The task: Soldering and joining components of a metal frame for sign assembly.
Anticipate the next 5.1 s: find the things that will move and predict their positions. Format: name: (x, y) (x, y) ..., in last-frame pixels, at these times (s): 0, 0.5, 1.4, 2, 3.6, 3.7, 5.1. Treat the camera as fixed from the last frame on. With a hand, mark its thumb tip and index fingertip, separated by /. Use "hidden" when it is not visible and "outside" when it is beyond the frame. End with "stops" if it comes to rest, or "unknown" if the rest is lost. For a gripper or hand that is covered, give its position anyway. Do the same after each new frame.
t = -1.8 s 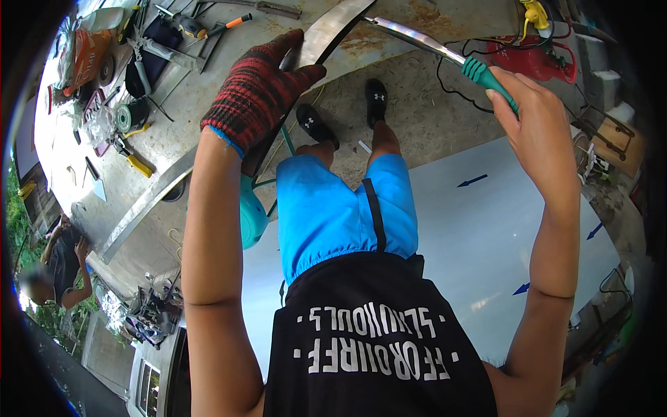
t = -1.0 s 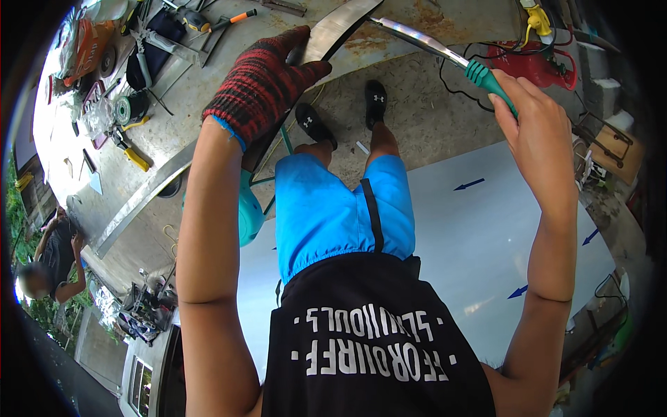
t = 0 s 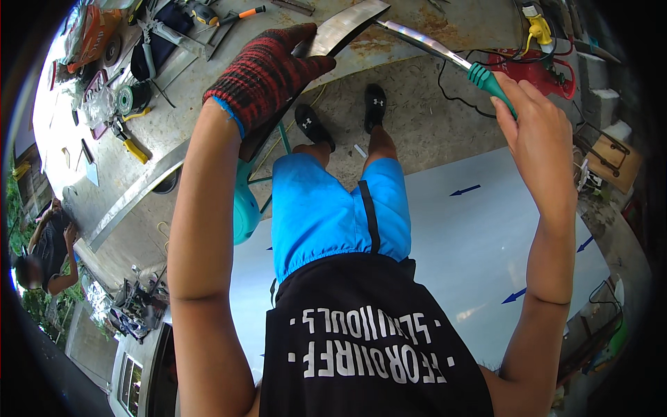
left hand: (332, 59)/(304, 52) (332, 56)/(308, 38) (325, 62)/(304, 50) (326, 63)/(302, 56) (319, 70)/(305, 50) (316, 75)/(305, 45) (327, 58)/(306, 45)

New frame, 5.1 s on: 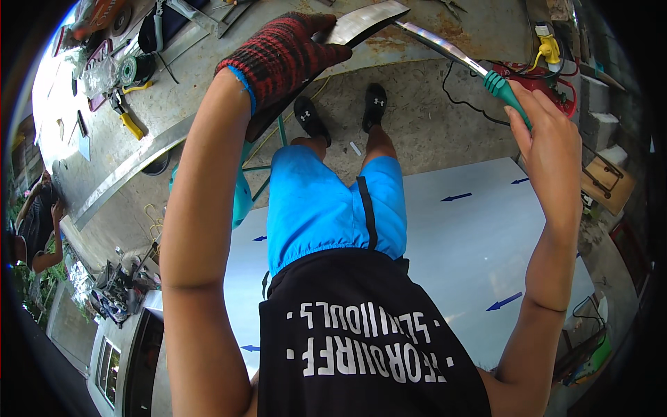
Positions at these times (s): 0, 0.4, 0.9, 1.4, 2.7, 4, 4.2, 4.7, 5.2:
curved metal sign frame with bolt: (340, 38) (341, 36) (340, 38) (331, 39) (366, 39) (444, 35) (474, 39) (481, 45) (495, 51)
green-handled soldering iron: (492, 80) (493, 81) (495, 82) (523, 96) outside outside stops
left hand: (350, 48)/(327, 33) (349, 48)/(330, 30) (345, 50)/(326, 28) (340, 57)/(329, 24) (348, 97)/(328, 63) (436, 121)/(383, 52) (457, 124)/(410, 45) (460, 120)/(417, 50) (478, 125)/(424, 54)
right hand: (517, 111)/(516, 85) (517, 110)/(517, 85) (520, 111)/(519, 88) (543, 129)/(546, 104) outside (580, 56)/(598, 35) (584, 65)/(606, 49) unknown

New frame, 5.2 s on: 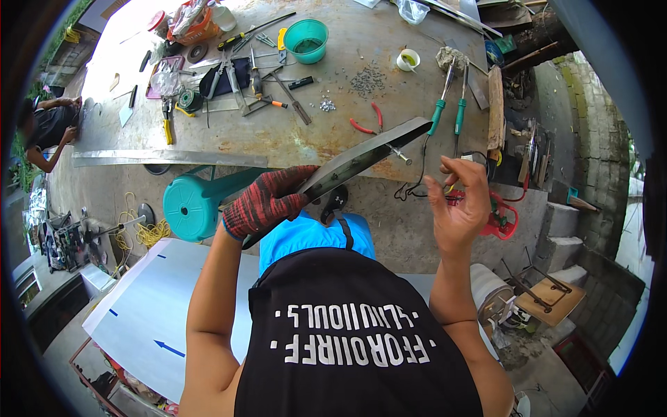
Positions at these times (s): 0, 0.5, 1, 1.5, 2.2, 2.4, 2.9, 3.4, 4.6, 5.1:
curved metal sign frame with bolt: (344, 172) (349, 177) (334, 169) (258, 139) (254, 172) (250, 186) (248, 182) (248, 174) (257, 179) (264, 177)
left hand: (309, 201)/(314, 170) (309, 215)/(320, 179) (287, 204)/(300, 169) (240, 190)/(247, 143) (262, 201)/(255, 192) (262, 213)/(253, 205) (257, 208)/(250, 202) (253, 205)/(243, 196) (264, 205)/(253, 200) (269, 202)/(257, 195)
right hand: (425, 178)/(443, 161) (457, 190)/(470, 178) (449, 195)/(457, 181) (391, 175)/(394, 160) (366, 87)/(361, 79) (362, 91)/(358, 80) (370, 90)/(368, 84) (369, 95)/(370, 90) (387, 96)/(385, 92) (380, 101)/(382, 97)

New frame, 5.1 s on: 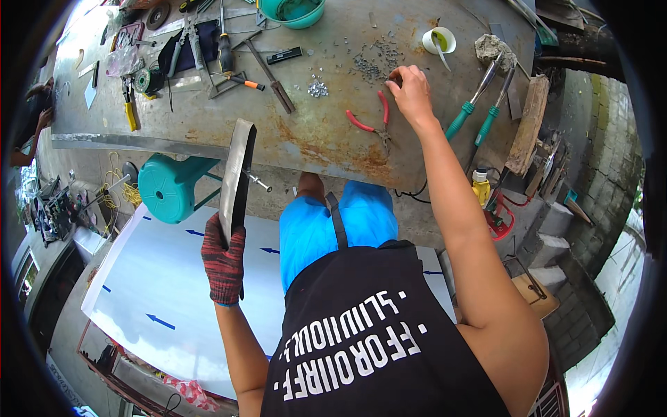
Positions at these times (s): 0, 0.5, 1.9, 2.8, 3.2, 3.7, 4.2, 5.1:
curved metal sign frame with bolt: (233, 192) (232, 192) (241, 185) (247, 184) (241, 188) (237, 192) (239, 190) hidden
right hand: (390, 83)/(394, 78) (397, 80)/(399, 77) (400, 99)/(404, 95) (384, 51)/(387, 48) (384, 47)/(389, 46) (388, 62)/(393, 57) (404, 94)/(405, 90) (407, 97)/(410, 95)

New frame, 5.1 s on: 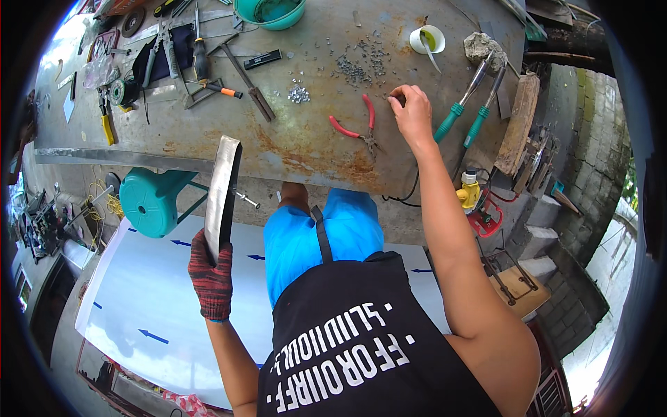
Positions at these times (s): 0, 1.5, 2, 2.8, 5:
curved metal sign frame with bolt: hidden (218, 192) (241, 185) (165, 162) (82, 230)
right hand: (392, 99)/(395, 97) (269, 173)/(276, 159) (294, 154)/(300, 133) (577, 202)/(603, 207) (390, 78)/(391, 75)

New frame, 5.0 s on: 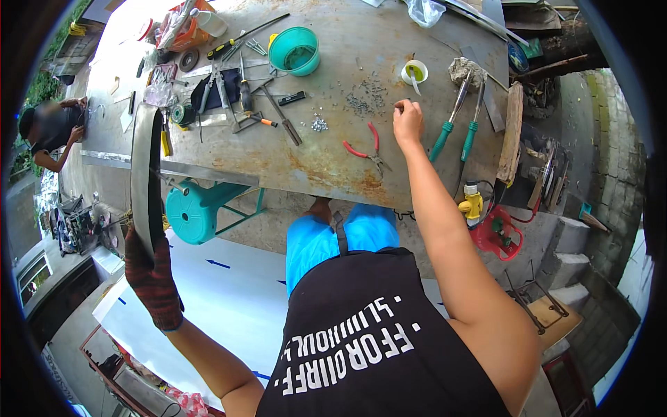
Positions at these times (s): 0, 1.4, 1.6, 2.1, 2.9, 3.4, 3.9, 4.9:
curved metal sign frame with bolt: (147, 188) (171, 175) (179, 174) (195, 165) (185, 128) (134, 114) (114, 110) (168, 62)
small flux brush: (416, 84) (416, 84) (416, 84) (416, 84) (416, 84) (416, 84) (413, 78) (573, 146)
left hand: (159, 235)/(139, 219) (178, 228)/(157, 209) (184, 222)/(166, 202) (193, 221)/(171, 193) (180, 209)/(153, 172) (132, 196)/(113, 166) (116, 190)/(99, 161) (151, 142)/(137, 113)
right hand: (393, 110)/(395, 107) (387, 115)/(386, 112) (381, 111)/(383, 108) (243, 129)/(227, 121) (376, 58)/(386, 48) (418, 103)/(434, 89) (412, 82)/(413, 76) (536, 111)/(520, 92)

